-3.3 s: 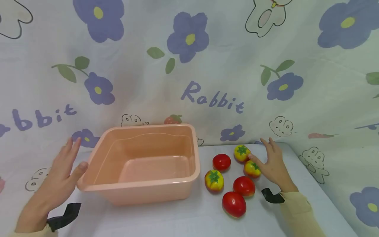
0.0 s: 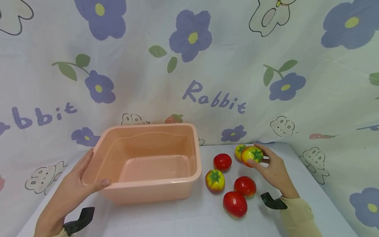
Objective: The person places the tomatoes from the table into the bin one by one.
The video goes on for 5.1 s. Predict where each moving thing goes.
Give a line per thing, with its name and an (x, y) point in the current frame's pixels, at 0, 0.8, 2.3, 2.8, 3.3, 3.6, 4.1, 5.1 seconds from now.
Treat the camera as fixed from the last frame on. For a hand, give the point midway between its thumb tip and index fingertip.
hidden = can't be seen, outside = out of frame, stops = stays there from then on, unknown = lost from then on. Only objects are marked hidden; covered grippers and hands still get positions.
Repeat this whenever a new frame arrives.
yellow-red tomato with green stem: (252, 156) (238, 151) (198, 151) (189, 153) (184, 155) (180, 170) stops
right hand: (245, 153) (231, 148) (190, 147) (181, 149) (174, 152) (179, 151) (198, 147) (227, 140)

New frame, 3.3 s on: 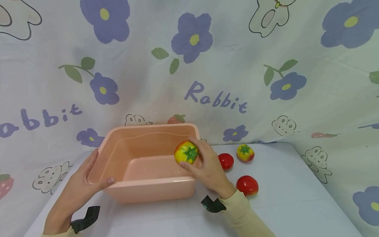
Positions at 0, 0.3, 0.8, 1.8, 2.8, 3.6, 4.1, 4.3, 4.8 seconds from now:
yellow-red tomato with green stem: (187, 154) (181, 169) stops
right hand: (177, 152) (182, 151) (200, 146) (229, 140) (241, 139) (244, 146) (242, 151) (242, 152) (245, 149)

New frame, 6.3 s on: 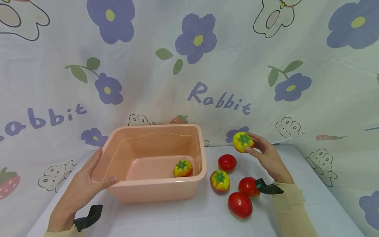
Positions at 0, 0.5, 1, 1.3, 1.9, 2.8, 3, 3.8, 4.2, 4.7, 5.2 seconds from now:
yellow-red tomato with green stem: (243, 142) (237, 141) (228, 144) (223, 145) (204, 147) (191, 152) (185, 174) stops
right hand: (242, 141) (236, 141) (226, 143) (220, 145) (202, 147) (188, 152) (189, 152) (209, 143) (216, 139) (222, 139) (224, 143)

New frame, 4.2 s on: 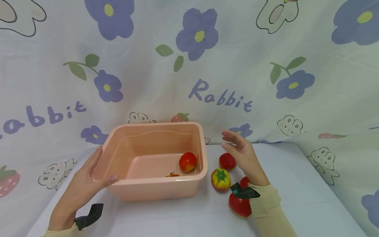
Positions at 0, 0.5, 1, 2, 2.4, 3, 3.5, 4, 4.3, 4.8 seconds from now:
red tomato: (227, 161) (227, 161) (227, 161) (227, 161) (228, 162) (229, 160) (228, 154) (227, 151) (226, 148) (224, 146)
right hand: (217, 138) (223, 137) (225, 142) (223, 154) (222, 158) (223, 156) (222, 150) (222, 146) (222, 144) (220, 142)

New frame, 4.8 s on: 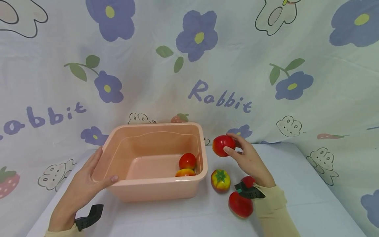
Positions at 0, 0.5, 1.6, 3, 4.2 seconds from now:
red tomato: (224, 146) (219, 144) (198, 148) (163, 170) (163, 170)
right hand: (219, 142) (215, 140) (193, 145) (183, 146) (210, 150)

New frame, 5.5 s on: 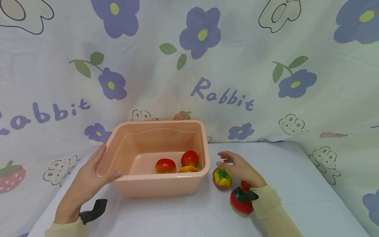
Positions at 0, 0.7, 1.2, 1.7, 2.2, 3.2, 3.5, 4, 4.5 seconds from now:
yellow-red tomato with green stem: (222, 178) (222, 178) (222, 175) (222, 170) (223, 165) (222, 151) (220, 149) (213, 147) (204, 146)
right hand: (211, 160) (211, 172) (210, 170) (212, 164) (213, 159) (216, 144) (214, 141) (208, 139) (199, 138)

